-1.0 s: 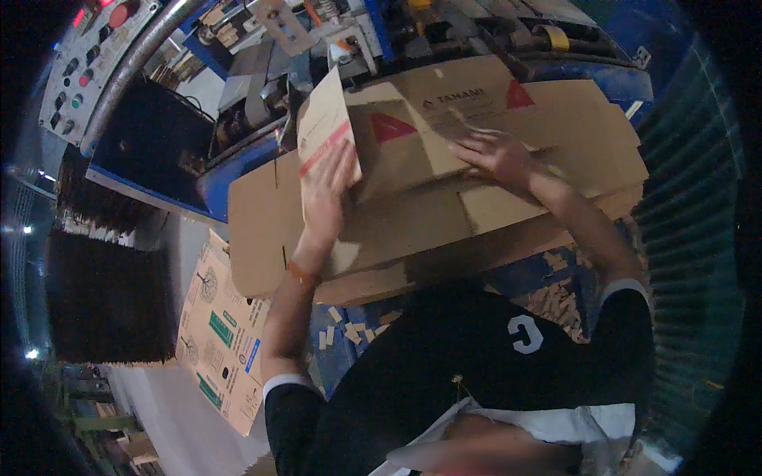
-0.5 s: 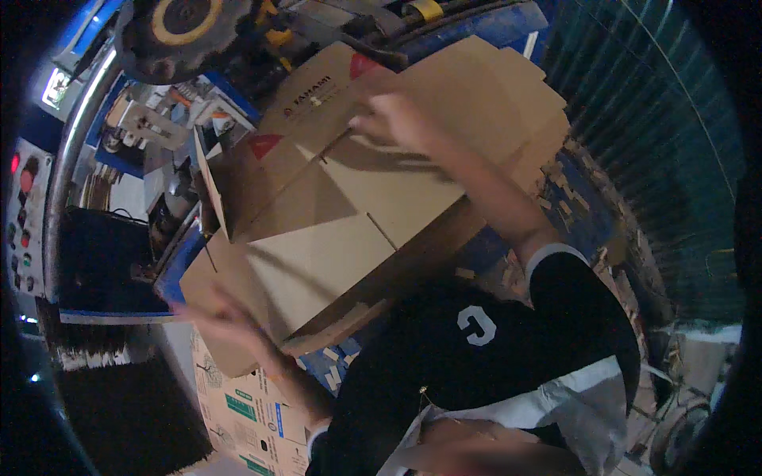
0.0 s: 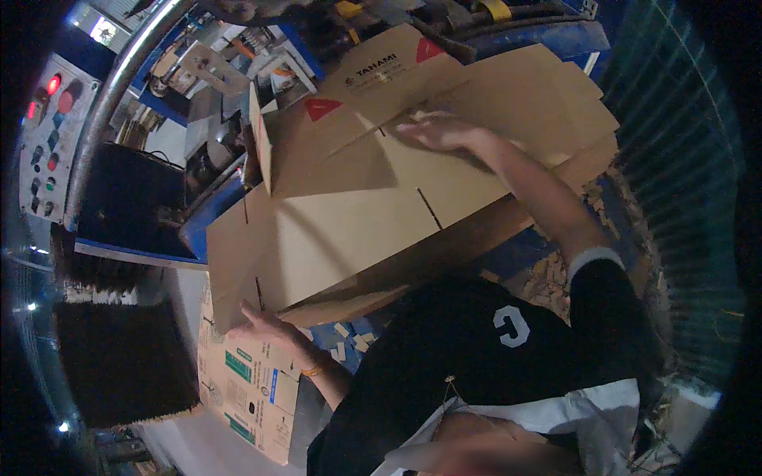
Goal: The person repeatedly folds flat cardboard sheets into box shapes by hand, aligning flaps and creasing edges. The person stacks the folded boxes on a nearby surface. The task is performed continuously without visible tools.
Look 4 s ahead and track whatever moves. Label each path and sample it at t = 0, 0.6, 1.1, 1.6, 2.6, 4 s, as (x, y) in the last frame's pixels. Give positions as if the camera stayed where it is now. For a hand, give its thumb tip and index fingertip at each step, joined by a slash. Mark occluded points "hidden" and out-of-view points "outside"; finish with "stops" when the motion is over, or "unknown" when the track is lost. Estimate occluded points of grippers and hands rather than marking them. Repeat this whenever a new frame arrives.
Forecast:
brown TAHAMI cardboard sheet: (405, 181) (404, 166) (420, 196) (382, 157) hidden hidden
brown TAHAMI cardboard sheet: hidden (424, 242) (424, 242) (424, 242) (431, 169) (412, 195)
left hand: (240, 302)/(231, 325) (218, 293)/(219, 284) (321, 300)/(318, 271) (301, 237)/(297, 204) (236, 303)/(232, 299) (300, 226)/(304, 225)
right hand: (414, 129)/(418, 113) (575, 112)/(597, 111) (486, 255)/(464, 247) (453, 179)/(430, 148) (642, 81)/(645, 73) (362, 196)/(364, 205)

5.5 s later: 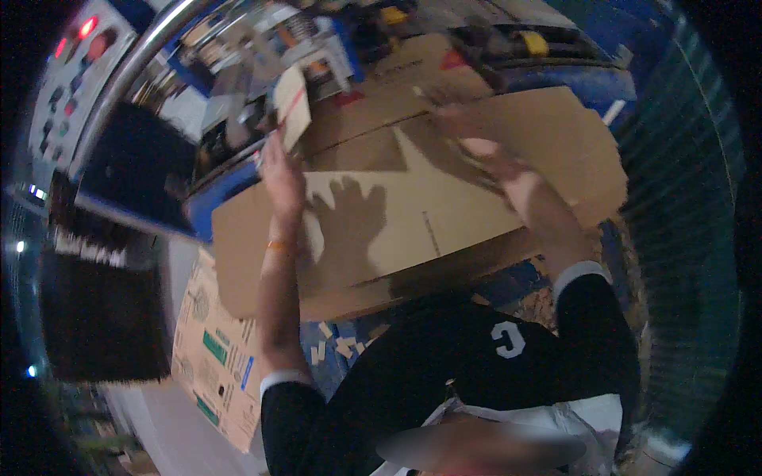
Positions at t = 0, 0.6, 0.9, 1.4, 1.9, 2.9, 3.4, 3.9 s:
brown TAHAMI cardboard sheet: (411, 196) (420, 196) (405, 178) (411, 221) (419, 201) hidden hidden hidden
brown TAHAMI cardboard sheet: hidden hidden (425, 245) (425, 245) (425, 245) (415, 196) (405, 188) (406, 220)
left hand: (290, 163)/(276, 135) (241, 286)/(229, 314) (223, 282)/(211, 290) (290, 298)/(279, 279) (321, 273)/(333, 242) (229, 291)/(217, 299) (192, 284)/(166, 289) (279, 306)/(274, 288)
right hand: (427, 122)/(412, 104) (594, 178)/(603, 173) (619, 138)/(638, 136) (491, 288)/(471, 276) (463, 254)/(442, 245) (565, 165)/(598, 158) (590, 167)/(614, 164) (515, 270)/(500, 256)

